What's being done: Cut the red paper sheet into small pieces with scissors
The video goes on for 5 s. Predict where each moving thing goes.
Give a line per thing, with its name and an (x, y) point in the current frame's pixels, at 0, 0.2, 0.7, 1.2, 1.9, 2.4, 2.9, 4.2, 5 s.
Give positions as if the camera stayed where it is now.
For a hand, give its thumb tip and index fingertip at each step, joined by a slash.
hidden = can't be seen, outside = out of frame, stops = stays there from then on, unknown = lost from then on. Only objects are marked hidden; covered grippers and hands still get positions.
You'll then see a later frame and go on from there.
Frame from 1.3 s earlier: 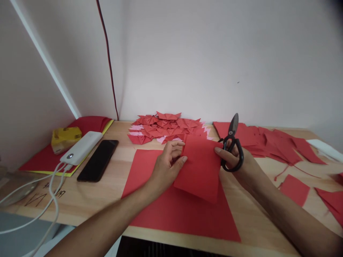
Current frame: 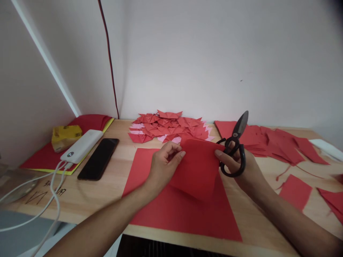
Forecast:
small red paper sheet: (196, 168) (196, 167) (195, 168) (194, 169) (189, 166) (191, 168) hidden (195, 169) (208, 145)
black scissors: (234, 144) (235, 144) (232, 144) (227, 146) (231, 146) (229, 159) (228, 169) stops
left hand: (183, 153)/(180, 156) (183, 153)/(180, 155) (183, 153)/(180, 143) (180, 150)/(179, 147) (176, 146)/(174, 140) (179, 147)/(178, 139) unknown
right hand: (214, 151)/(229, 157) (215, 151)/(229, 157) (213, 152)/(229, 157) (209, 154)/(221, 158) (220, 152)/(234, 156) (229, 164)/(237, 167) (232, 142)/(224, 141) (202, 142)/(206, 144) (228, 131)/(233, 134)

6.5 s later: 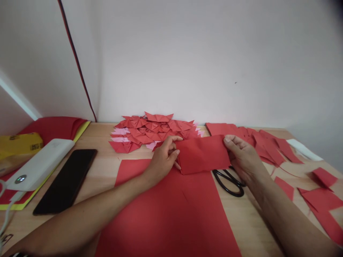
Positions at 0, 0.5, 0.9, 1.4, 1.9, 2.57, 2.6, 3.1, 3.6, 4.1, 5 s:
small red paper sheet: (203, 154) (201, 153) (201, 154) (205, 155) (206, 157) (207, 159) (208, 159) (203, 178) (193, 165) (185, 149) (196, 163)
left hand: (179, 151)/(182, 141) (178, 150)/(181, 140) (178, 150)/(181, 140) (181, 151)/(182, 141) (183, 151)/(183, 144) (184, 153)/(182, 153) (184, 153)/(182, 154) (193, 164)/(200, 160) (188, 153)/(191, 144) (178, 142)/(176, 131) (187, 154)/(188, 142)
right hand: (223, 139)/(225, 142) (223, 140)/(225, 142) (223, 139)/(224, 142) (225, 138)/(227, 140) (225, 138)/(226, 140) (226, 138)/(229, 138) (226, 138)/(229, 138) (210, 145)/(210, 144) (214, 131)/(205, 130) (195, 160)/(204, 166) (214, 146)/(216, 159)

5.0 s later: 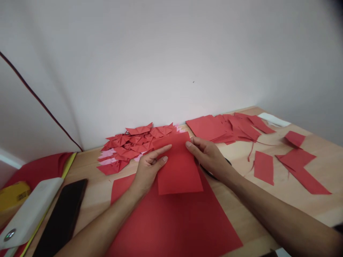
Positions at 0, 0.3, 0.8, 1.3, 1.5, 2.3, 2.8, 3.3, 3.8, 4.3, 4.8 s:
small red paper sheet: (177, 163) (171, 158) (162, 152) (164, 151) (168, 155) (174, 160) (167, 147) (157, 138) (161, 141) stops
black scissors: (215, 171) (215, 171) (204, 163) (213, 163) (211, 159) (200, 156) (206, 153) (207, 167) (209, 180) stops
left hand: (168, 158)/(168, 146) (165, 155)/(164, 141) (159, 153)/(157, 137) (160, 150)/(155, 136) (162, 152)/(158, 136) (167, 155)/(164, 137) (168, 158)/(165, 139) (159, 152)/(150, 134) (163, 156)/(157, 135) stops
right hand: (186, 144)/(193, 154) (193, 142)/(196, 152) (216, 167)/(214, 166) (214, 172)/(220, 170) (209, 164)/(208, 166) (190, 164)/(200, 160) (196, 160)/(206, 163) unknown

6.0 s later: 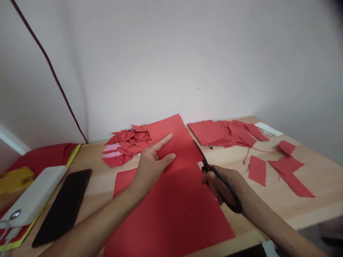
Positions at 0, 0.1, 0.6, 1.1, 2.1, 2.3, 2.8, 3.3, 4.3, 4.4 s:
small red paper sheet: (175, 144) (175, 144) (177, 146) (178, 148) (178, 149) stops
left hand: (175, 155)/(170, 136) (175, 155)/(170, 136) (178, 157)/(175, 140) (179, 159)/(177, 140) (181, 161)/(177, 142) stops
right hand: (203, 171)/(205, 184) (203, 171)/(205, 184) (206, 170)/(210, 187) (208, 168)/(216, 186) (204, 171)/(209, 186) (203, 170)/(208, 184) (207, 169)/(217, 192) (205, 167)/(209, 186) (202, 169)/(203, 182) (202, 170)/(204, 182)

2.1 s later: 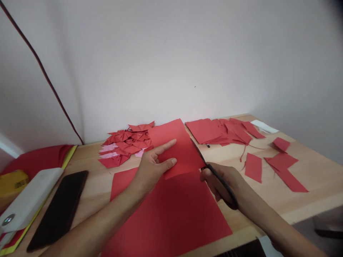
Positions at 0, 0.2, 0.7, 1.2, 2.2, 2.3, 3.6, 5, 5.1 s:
small red paper sheet: (175, 148) (176, 149) (176, 150) (175, 150) (176, 150) (176, 150) (176, 153) (179, 156) (180, 156)
left hand: (178, 160)/(174, 141) (178, 160)/(174, 141) (178, 161)/(175, 142) (179, 161)/(175, 142) (179, 161)/(175, 142) (179, 161)/(176, 142) (179, 164)/(178, 146) (184, 168)/(182, 149) (184, 168)/(182, 149)
right hand: (201, 170)/(206, 184) (200, 169)/(205, 183) (203, 168)/(214, 190) (201, 166)/(206, 185) (199, 168)/(201, 181) stops

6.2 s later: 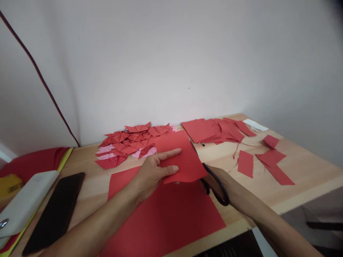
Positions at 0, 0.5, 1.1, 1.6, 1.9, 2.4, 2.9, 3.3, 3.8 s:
small red paper sheet: (179, 157) (181, 162) (181, 162) (185, 166) (186, 167) (186, 166) (186, 169) (189, 172) (188, 171)
black scissors: (205, 168) (204, 165) (204, 164) (207, 163) (208, 162) (208, 162) (213, 166) (214, 164) (217, 161)
left hand: (181, 168)/(180, 150) (185, 173)/(184, 154) (185, 172)/(183, 153) (187, 177)/(189, 158) (187, 178)/(190, 159) (185, 177)/(189, 159) (184, 181)/(193, 165) (187, 185)/(195, 168) (185, 184)/(195, 168)
right hand: (200, 169)/(206, 187) (198, 163)/(205, 180) (198, 165)/(202, 180) (203, 163)/(208, 181) (203, 162)/(207, 179) (202, 161)/(210, 182) (209, 165)/(211, 184) (212, 162)/(213, 186) (214, 158)/(213, 180)

